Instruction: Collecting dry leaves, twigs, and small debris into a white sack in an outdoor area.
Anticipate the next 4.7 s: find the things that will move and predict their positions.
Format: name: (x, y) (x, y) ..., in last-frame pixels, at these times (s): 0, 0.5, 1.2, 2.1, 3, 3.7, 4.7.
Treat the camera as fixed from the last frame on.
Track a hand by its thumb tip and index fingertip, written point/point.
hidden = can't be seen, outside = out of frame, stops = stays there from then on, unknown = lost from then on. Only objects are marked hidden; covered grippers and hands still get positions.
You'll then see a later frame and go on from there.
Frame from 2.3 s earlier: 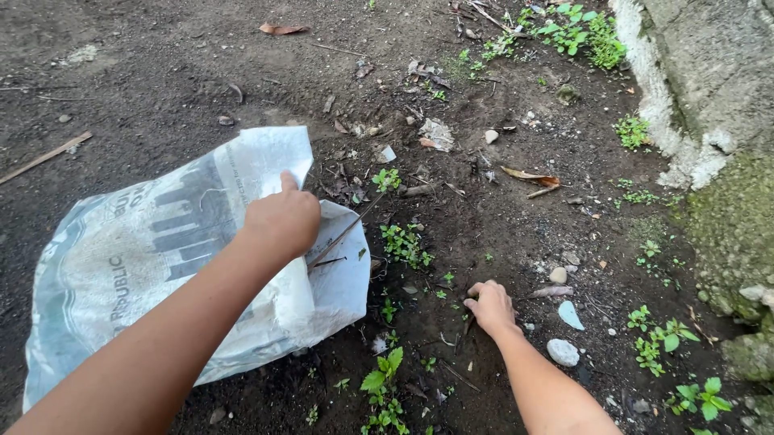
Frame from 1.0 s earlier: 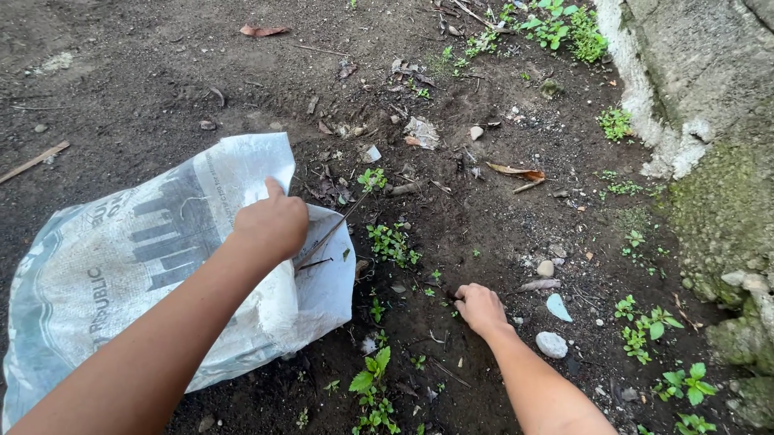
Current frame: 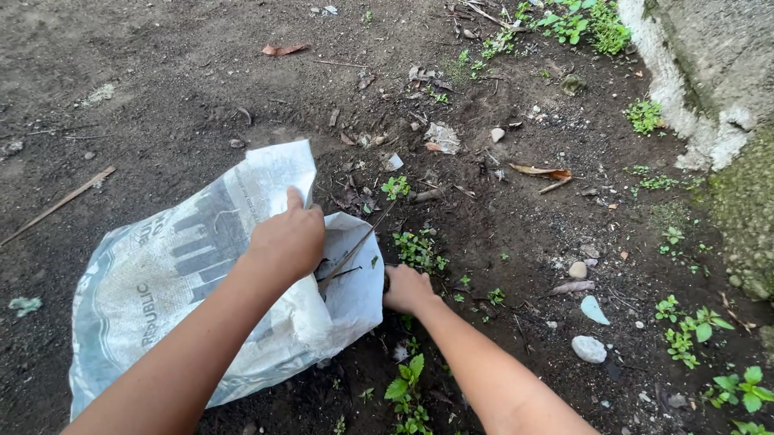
white printed sack: (227, 288) (225, 292) (227, 293) (202, 290) (215, 288) (226, 284) (229, 290)
left hand: (305, 238)/(309, 221) (307, 236)/(311, 213) (308, 243)/(312, 206) (316, 240)/(310, 212) (323, 233)/(315, 185) (324, 235)/(322, 191) (329, 239)/(325, 192)
right hand: (379, 291)/(385, 274) (465, 245)/(463, 247) (300, 282)/(288, 250) (528, 308)/(538, 292) (399, 272)/(375, 259) (492, 311)/(489, 305) (465, 297)/(474, 290)

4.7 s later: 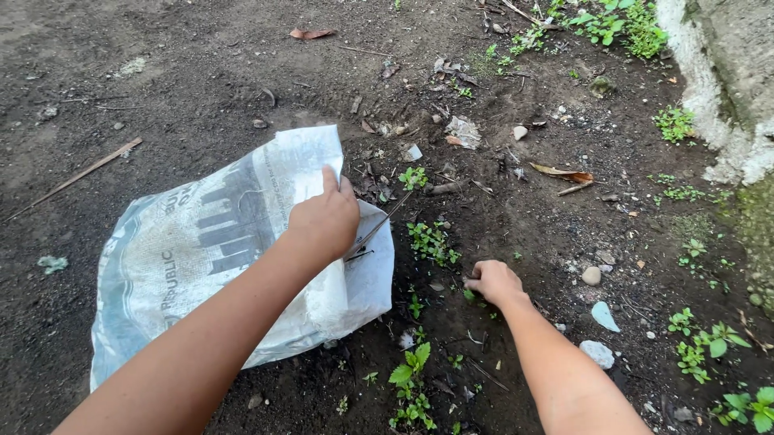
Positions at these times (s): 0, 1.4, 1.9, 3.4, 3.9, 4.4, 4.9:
white printed sack: (246, 262) (250, 266) (256, 279) (94, 262) (99, 301) (44, 299) (44, 309)
small orange-brown dry leaf: hidden hidden hidden (295, 280) (295, 280) (295, 280) (265, 260)
left hand: (340, 220)/(338, 175) (356, 236)/(348, 175) (352, 224)/(352, 181) outside (53, 216)/(36, 146) (108, 233)/(78, 163) (139, 242)/(105, 174)
right hand: (467, 283)/(475, 277) (370, 235)/(371, 228) (407, 264)/(408, 250) (72, 113)/(9, 58) (207, 207)/(164, 181) (293, 237)/(306, 242) (296, 256)/(315, 260)

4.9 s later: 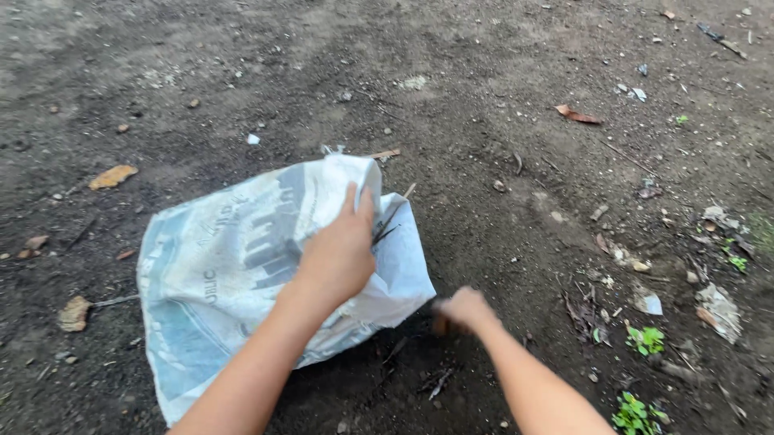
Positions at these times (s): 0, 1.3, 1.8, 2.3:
white printed sack: (276, 272) (272, 278) (285, 280) (293, 283)
dark twig debris: (437, 383) (413, 356) (424, 339) hidden
left hand: (355, 252)/(361, 187) (360, 267)/(366, 202) (365, 271)/(368, 204) (382, 272)/(380, 208)
right hand: (436, 305)/(448, 317) (431, 354)/(432, 344) (438, 336)/(431, 327) (415, 247)/(417, 225)

